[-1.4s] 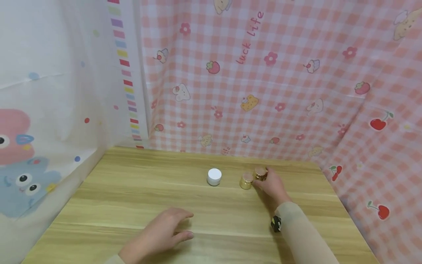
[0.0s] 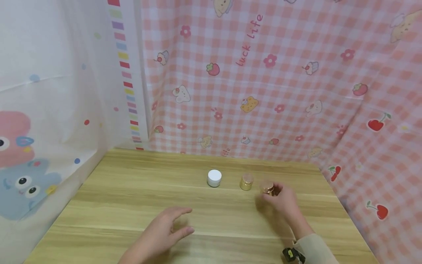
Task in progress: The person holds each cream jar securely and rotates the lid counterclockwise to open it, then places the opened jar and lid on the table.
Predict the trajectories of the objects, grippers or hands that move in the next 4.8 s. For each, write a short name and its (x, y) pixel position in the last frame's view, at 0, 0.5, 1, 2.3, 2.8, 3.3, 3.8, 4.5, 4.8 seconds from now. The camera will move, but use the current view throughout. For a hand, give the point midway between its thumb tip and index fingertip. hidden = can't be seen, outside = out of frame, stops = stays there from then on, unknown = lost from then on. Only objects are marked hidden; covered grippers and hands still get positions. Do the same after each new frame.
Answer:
amber glass cream jar: (270, 191) (246, 202) (223, 210) stops
gold jar lid: (268, 187) (240, 197) (214, 206) (212, 207) (212, 207) (213, 206) stops
left hand: (193, 215) (203, 209) (215, 201) (216, 204) (215, 204) (216, 201) (216, 200) stops
right hand: (260, 190) (238, 199) (215, 207) (209, 210) (208, 209) (210, 206) stops

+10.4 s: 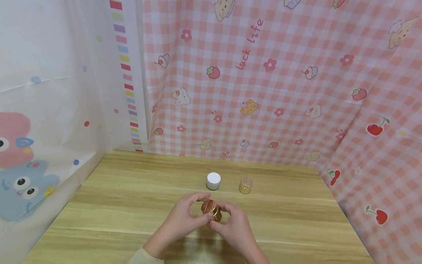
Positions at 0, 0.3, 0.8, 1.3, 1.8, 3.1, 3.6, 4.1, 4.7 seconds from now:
gold jar lid: (210, 208) (210, 209) (209, 209) (210, 209) (208, 210) (208, 212) (204, 212) (196, 208) (192, 211)
left hand: (211, 202) (211, 203) (211, 202) (211, 202) (211, 201) (211, 208) (208, 209) (203, 206) (197, 209)
right hand: (208, 209) (208, 209) (208, 209) (208, 211) (207, 211) (207, 211) (206, 213) (210, 218) (216, 219)

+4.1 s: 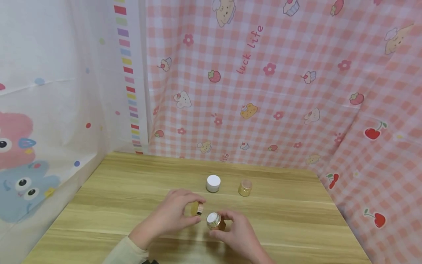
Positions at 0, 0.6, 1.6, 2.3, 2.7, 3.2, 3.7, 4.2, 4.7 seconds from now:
amber glass cream jar: (216, 222) (221, 223) (214, 219) (212, 219) (211, 219) (210, 220) (209, 220) (206, 219) (200, 211)
gold jar lid: (196, 209) (192, 213) (183, 217) (184, 216) (184, 217) (185, 217) (185, 217) (185, 216) (182, 211)
left hand: (203, 207) (197, 211) (188, 214) (189, 214) (189, 214) (190, 215) (190, 216) (191, 214) (186, 210)
right hand: (210, 220) (215, 221) (209, 218) (206, 219) (205, 219) (205, 220) (204, 221) (202, 219) (197, 209)

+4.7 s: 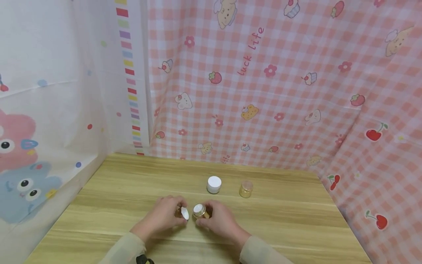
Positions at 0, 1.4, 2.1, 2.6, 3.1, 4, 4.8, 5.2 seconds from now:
amber glass cream jar: (201, 212) (187, 195) stops
gold jar lid: (183, 213) (169, 196) stops
cream jar with white lid: (214, 185) (214, 185) (214, 185) (214, 185) (214, 185) (216, 190) (218, 224) (213, 222)
left hand: (187, 211) (173, 193) (173, 192) (204, 211) (210, 209) (208, 208) (216, 219) (214, 216)
right hand: (198, 211) (185, 195) (199, 202) (219, 192) (213, 185) (214, 189) (215, 223) (209, 221)

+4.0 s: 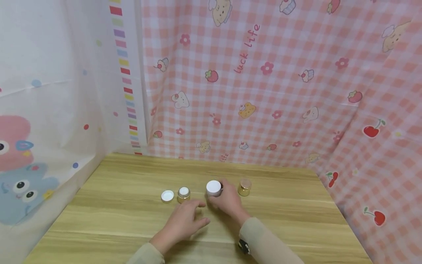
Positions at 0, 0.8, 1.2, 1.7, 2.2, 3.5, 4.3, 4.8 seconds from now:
cream jar with white lid: (214, 188) (215, 223) (210, 221) (207, 224) (207, 222) (211, 224) stops
left hand: (206, 207) (214, 218) (211, 215) (210, 220) stops
right hand: (212, 188) (213, 222) (207, 220) (203, 223) stops

